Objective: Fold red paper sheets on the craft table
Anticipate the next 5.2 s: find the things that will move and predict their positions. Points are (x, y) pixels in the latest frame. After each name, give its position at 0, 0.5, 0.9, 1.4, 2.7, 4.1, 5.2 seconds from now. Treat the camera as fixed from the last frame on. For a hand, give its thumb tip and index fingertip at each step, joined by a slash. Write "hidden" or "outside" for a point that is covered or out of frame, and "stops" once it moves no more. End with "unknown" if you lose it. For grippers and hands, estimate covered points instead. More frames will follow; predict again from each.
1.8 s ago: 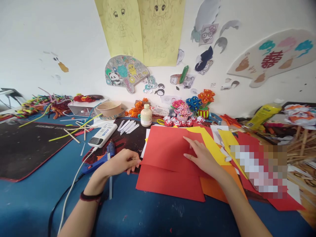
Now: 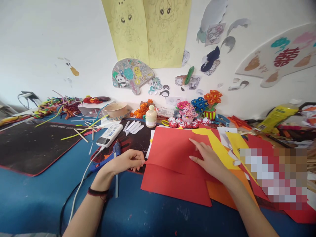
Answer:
left hand: (147, 162)/(142, 166) (145, 159)/(140, 166) (146, 161)/(141, 167) (147, 163)/(142, 169) (146, 162)/(139, 169) (143, 166)/(142, 171) (177, 186)/(181, 167)

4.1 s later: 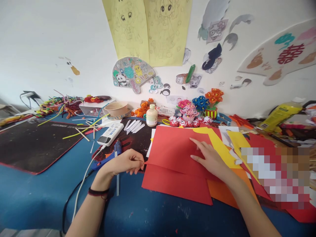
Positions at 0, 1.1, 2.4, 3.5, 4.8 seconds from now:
left hand: (144, 165)/(143, 170) (178, 184)/(182, 166) unknown
right hand: (193, 154)/(191, 139) (194, 154)/(191, 139) (194, 154)/(191, 139) (193, 154)/(190, 140) (201, 164)/(176, 150)

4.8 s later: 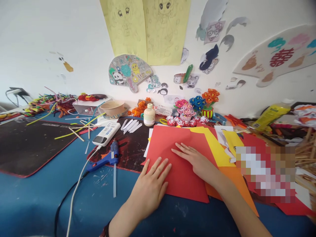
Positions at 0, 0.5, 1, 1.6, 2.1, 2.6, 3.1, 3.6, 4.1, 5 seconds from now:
left hand: (167, 182)/(173, 165) (167, 182)/(176, 167) (166, 182)/(176, 168) (155, 180)/(154, 163) (146, 180)/(143, 164) (172, 183)/(172, 165) (172, 181)/(170, 162) (160, 173)/(156, 157) (171, 156)/(167, 146) (172, 142)/(185, 137)
right hand: (198, 163)/(173, 149) (185, 158)/(174, 149) (183, 159)/(174, 150) (182, 162)/(173, 151) unknown

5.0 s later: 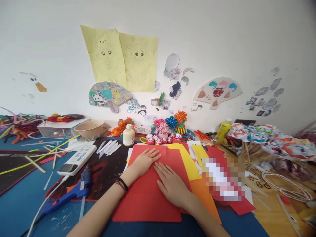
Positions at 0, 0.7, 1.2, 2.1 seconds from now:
left hand: (150, 162)/(161, 156) (158, 153)/(168, 149) (151, 163)/(158, 157) (112, 216)/(120, 197)
right hand: (159, 181)/(154, 167) (158, 180)/(154, 167) (163, 173)/(157, 164) (163, 156)/(165, 148)

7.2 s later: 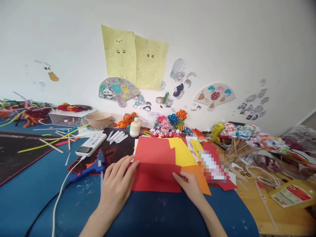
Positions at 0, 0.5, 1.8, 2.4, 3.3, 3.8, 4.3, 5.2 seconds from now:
folded red paper sheet: (158, 163) (163, 162) (163, 159) (163, 159) (166, 162) stops
left hand: (132, 172)/(138, 163) (153, 180)/(161, 164) (149, 171)/(164, 167) (147, 157)/(147, 146) (152, 172)/(154, 154) (144, 177)/(153, 166) (139, 191)/(148, 178) (158, 200)/(163, 185)
right hand: (174, 173)/(179, 184) (173, 167)/(176, 177) (172, 171)/(168, 161) (167, 174)/(165, 162) (174, 182)/(169, 169) stops

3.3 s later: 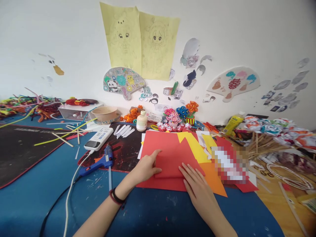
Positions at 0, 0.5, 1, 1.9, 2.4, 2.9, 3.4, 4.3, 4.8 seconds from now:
left hand: (160, 169)/(162, 151) (152, 175)/(162, 164) (147, 189)/(157, 175) (168, 200)/(174, 185) (173, 192)/(180, 175) (186, 190)/(195, 175) (188, 190)/(195, 174) (190, 193)/(193, 173) (180, 191)/(184, 173)
right hand: (185, 181)/(179, 167) (184, 181)/(177, 168) (184, 182)/(177, 168) (184, 181)/(177, 167) (196, 169)/(189, 162) (195, 165)/(189, 159) (194, 165)/(189, 158) (191, 173)/(186, 159) (191, 173)/(186, 158)

